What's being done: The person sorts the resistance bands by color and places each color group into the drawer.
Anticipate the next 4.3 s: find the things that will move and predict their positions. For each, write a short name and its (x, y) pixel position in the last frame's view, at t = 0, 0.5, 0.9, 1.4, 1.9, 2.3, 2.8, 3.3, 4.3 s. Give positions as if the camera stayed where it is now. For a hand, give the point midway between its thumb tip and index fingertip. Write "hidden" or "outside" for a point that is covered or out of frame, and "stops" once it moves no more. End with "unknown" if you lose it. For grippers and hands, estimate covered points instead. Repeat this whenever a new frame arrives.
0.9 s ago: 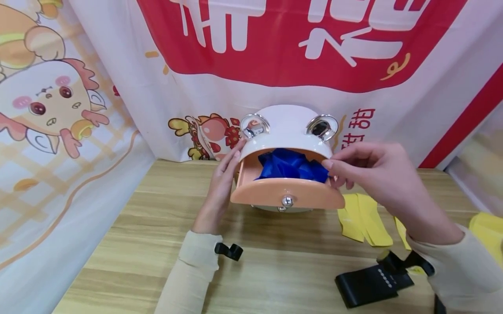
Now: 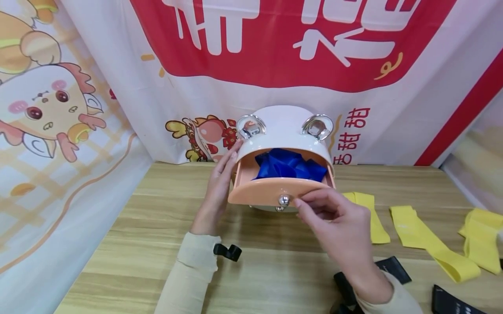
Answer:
orange drawer: (283, 189) (283, 189) (282, 187) (282, 185) (283, 178) (284, 172) (284, 163) stops
left hand: (234, 146) (234, 146) (234, 147) (233, 147) (233, 148) (233, 148) (233, 148) (230, 146) (241, 155)
right hand: (295, 201) (279, 201) (276, 201) (277, 200) (278, 190) (279, 185) (280, 173) (279, 173) (279, 195)

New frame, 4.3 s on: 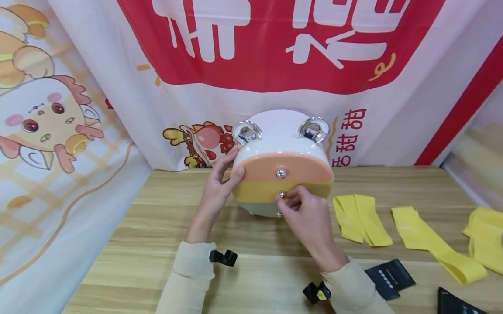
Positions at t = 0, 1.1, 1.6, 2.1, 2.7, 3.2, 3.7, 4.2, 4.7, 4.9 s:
yellow drawer: (277, 191) (280, 193) (282, 194) (282, 195) (283, 198) (283, 200) (284, 201) (283, 202) (283, 207) (281, 209)
right hand: (277, 199) (277, 201) (278, 205) (278, 208) (279, 214) (279, 219) (279, 219) (279, 221) (278, 234) (277, 239)

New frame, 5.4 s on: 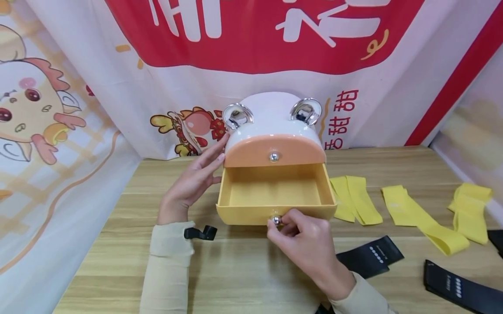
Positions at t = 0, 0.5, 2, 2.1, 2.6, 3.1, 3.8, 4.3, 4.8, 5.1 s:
right hand: (272, 226) (273, 228) (343, 209) (353, 201) (346, 181) (345, 183) (339, 187) (332, 191) (336, 189) (340, 182)

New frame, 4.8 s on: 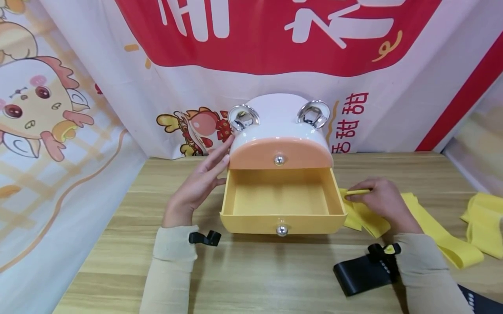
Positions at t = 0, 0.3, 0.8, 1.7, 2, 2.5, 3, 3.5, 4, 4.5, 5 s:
yellow resistance band: (362, 213) (361, 206) (365, 188) (369, 172) (349, 166) (305, 185) (296, 191) (281, 196) (281, 197) (285, 196) (285, 196)
right hand: (342, 194) (347, 187) (359, 173) (369, 150) (347, 144) (293, 172) (285, 185) (270, 194) (272, 186) (297, 176) (371, 174)

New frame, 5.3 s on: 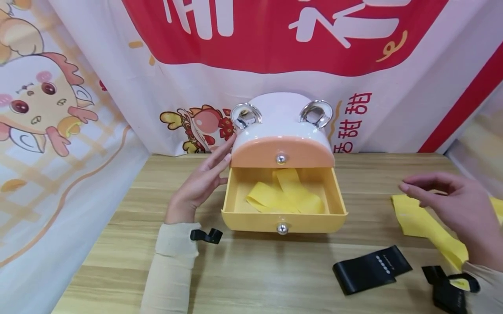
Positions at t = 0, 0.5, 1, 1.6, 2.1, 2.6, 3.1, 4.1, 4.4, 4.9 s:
yellow resistance band: (428, 227) (428, 227) (427, 227) (423, 227) (424, 226) (416, 200) (411, 196) (371, 161) (339, 155) (297, 171)
right hand: (398, 181) (416, 195) (418, 209) (414, 216) (417, 208) (428, 184) (425, 178) (376, 142) (341, 136) (290, 154)

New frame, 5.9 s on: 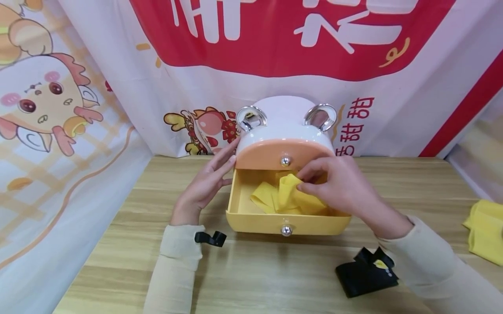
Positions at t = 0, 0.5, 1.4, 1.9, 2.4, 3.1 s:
right hand: (292, 184) (303, 185) (301, 219) (288, 230) stops

